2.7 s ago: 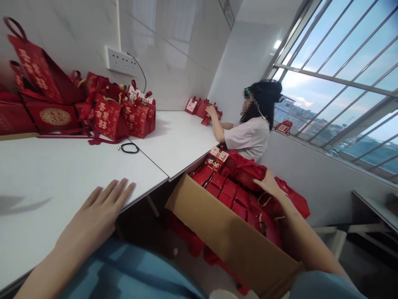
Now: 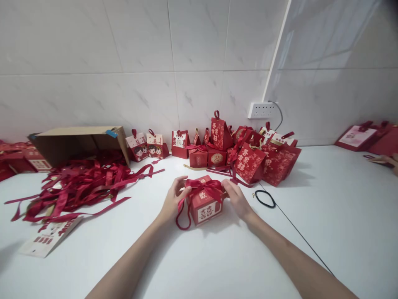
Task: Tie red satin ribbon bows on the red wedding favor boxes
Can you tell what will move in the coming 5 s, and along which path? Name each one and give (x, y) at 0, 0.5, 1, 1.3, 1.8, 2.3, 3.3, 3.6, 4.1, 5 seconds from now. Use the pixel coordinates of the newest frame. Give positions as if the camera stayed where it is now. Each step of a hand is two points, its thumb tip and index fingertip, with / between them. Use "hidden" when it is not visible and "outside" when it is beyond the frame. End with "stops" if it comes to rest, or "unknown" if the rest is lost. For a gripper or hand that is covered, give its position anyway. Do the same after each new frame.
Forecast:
red favor box with cord handles: (205, 202) (200, 202) (200, 204) (199, 203) (196, 207) (194, 206) (196, 206) (193, 204) (194, 208) (203, 204)
red satin ribbon: (203, 187) (201, 187) (200, 187) (199, 187) (196, 189) (196, 174) (212, 207) (209, 216) (210, 211) (200, 202)
left hand: (191, 187)/(189, 178) (186, 189)/(181, 198) (185, 185)/(182, 198) (185, 185)/(182, 197) (141, 154)/(139, 167) (185, 133)/(192, 124) (190, 201)/(182, 194) (180, 182)/(183, 181) (206, 203)/(192, 199) (192, 186)/(190, 190)
right hand: (223, 181)/(222, 194) (212, 197)/(226, 216) (209, 204)/(223, 218) (211, 206)/(219, 217) (261, 152)/(270, 164) (219, 121)/(204, 123) (205, 188)/(199, 194) (202, 190)/(206, 196) (204, 189)/(202, 193) (209, 187)/(205, 187)

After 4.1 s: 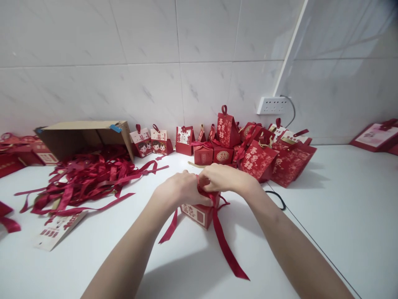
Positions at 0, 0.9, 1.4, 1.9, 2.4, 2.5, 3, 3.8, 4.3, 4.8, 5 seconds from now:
red favor box with cord handles: (199, 208) (208, 204) (210, 205) (209, 204) (209, 204) (210, 204) (209, 205) (209, 205) (209, 205) (206, 203) (203, 201)
red satin ribbon: (215, 212) (205, 202) (206, 202) (208, 199) (210, 199) (210, 199) (210, 199) (209, 197) (209, 197) (208, 194) (203, 184)
left hand: (211, 203)/(197, 198) (197, 185)/(195, 189) (199, 183)/(199, 188) (199, 186)/(197, 190) (198, 184)/(197, 189) (198, 184)/(197, 189) (198, 185)/(196, 191) (198, 185)/(196, 187) (199, 186)/(195, 190) (198, 174)/(193, 180) (191, 166)/(191, 170)
right hand: (209, 188)/(207, 192) (214, 186)/(210, 187) (216, 185)/(215, 187) (215, 183)/(212, 185) (218, 185)/(214, 185) (218, 185)/(212, 185) (217, 186)/(215, 187) (217, 184)/(216, 185) (217, 185)/(211, 184) (218, 187)/(215, 184) (217, 187)/(215, 184)

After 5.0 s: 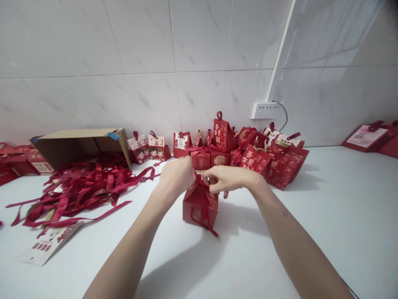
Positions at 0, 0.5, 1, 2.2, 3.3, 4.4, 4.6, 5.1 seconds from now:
red satin ribbon: (201, 189) (185, 170) (186, 172) (221, 171) (220, 167) (187, 159) (203, 144) (205, 151)
left hand: (189, 172)/(189, 175) (171, 147)/(180, 147) (172, 134)/(180, 142) (191, 156)/(187, 160) (176, 146)/(179, 150) (188, 135)/(190, 147) (199, 141)/(198, 148) (212, 153)/(209, 154)
right hand: (214, 192)/(212, 188) (203, 196)/(206, 192) (211, 155)/(215, 159) (252, 115)/(252, 122) (233, 127)/(234, 135) (205, 139)/(207, 145) (205, 141)/(207, 146) (210, 140)/(207, 144)

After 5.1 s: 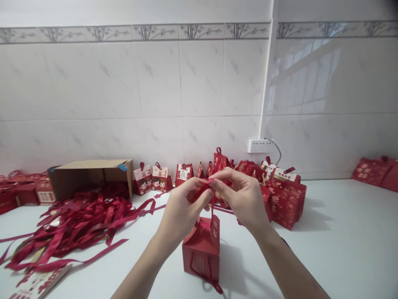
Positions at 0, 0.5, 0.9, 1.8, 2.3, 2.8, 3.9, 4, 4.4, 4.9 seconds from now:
red favor box with cord handles: (201, 250) (203, 256) (204, 255) (203, 256) (203, 255) (203, 256) (206, 250) (207, 249) (205, 254) (204, 260)
red satin ribbon: (208, 188) (210, 186) (205, 185) (199, 194) (201, 189) (198, 189) (207, 234) (209, 233) (207, 238) (203, 242)
left hand: (213, 190)/(211, 190) (213, 194)/(215, 199) (206, 182)/(204, 196) (200, 179)/(206, 178) (202, 182)/(207, 182) (198, 178)/(206, 182) (164, 224)/(164, 227) (164, 227)/(164, 224) (196, 231)/(187, 245) (185, 241)/(178, 254)
right hand: (212, 179)/(210, 182) (212, 179)/(212, 180) (210, 179)/(212, 170) (200, 199)/(202, 185) (207, 192)/(211, 194) (207, 190)/(202, 184) (294, 260)/(293, 244) (294, 279)/(289, 260) (218, 243)/(228, 250) (220, 237)/(229, 247)

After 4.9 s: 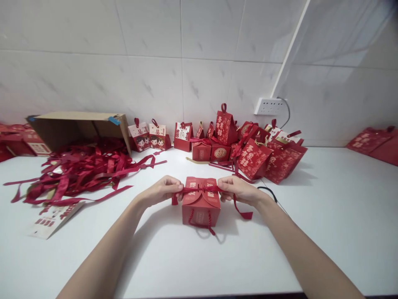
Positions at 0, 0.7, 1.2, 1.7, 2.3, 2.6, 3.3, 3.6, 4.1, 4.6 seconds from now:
red favor box with cord handles: (201, 203) (212, 209) (215, 213) (216, 214) (216, 215) (215, 215) (215, 214) (214, 212) stops
red satin ribbon: (201, 189) (210, 197) (208, 191) (207, 190) (211, 189) (208, 192) (211, 191) (211, 189) (212, 189) (216, 192)
left hand: (185, 188)/(178, 198) (191, 196)/(183, 206) (192, 201)/(195, 198) (201, 187)/(197, 195) (215, 176)/(213, 179) (209, 181)/(207, 184) (209, 195)/(211, 197) (216, 195)/(212, 198) (216, 185)/(211, 200) (214, 186)/(207, 201)
right hand: (218, 186)/(224, 194) (229, 189)/(230, 196) (212, 189)/(207, 192) (212, 189)/(209, 182) (212, 193)/(215, 178) (212, 190)/(217, 177) (214, 191)/(218, 186) (216, 189)/(218, 185) (213, 187)/(214, 186) unknown

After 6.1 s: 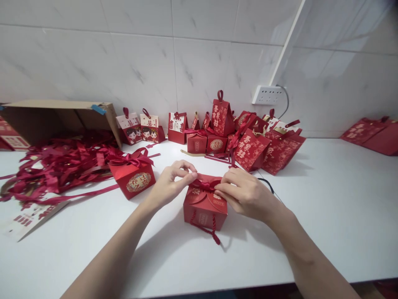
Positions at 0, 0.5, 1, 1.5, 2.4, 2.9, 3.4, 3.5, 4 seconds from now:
red satin ribbon: (205, 185) (206, 188) (206, 188) (205, 189) (205, 187) (205, 188) (208, 189) (209, 189) (214, 187)
left hand: (200, 175)/(198, 189) (198, 187)/(188, 192) (201, 193)/(189, 197) (200, 194)/(184, 194) (196, 190)/(182, 193) (194, 192)/(178, 194) (194, 177)/(187, 181) (197, 175)/(194, 179) (207, 185)/(210, 187)
right hand: (219, 189)/(219, 194) (215, 194)/(229, 204) (212, 183)/(222, 197) (216, 189)/(223, 198) (215, 191)/(224, 197) (218, 194)/(227, 198) (230, 173)/(235, 183) (229, 173)/(230, 184) (227, 171)/(229, 171)

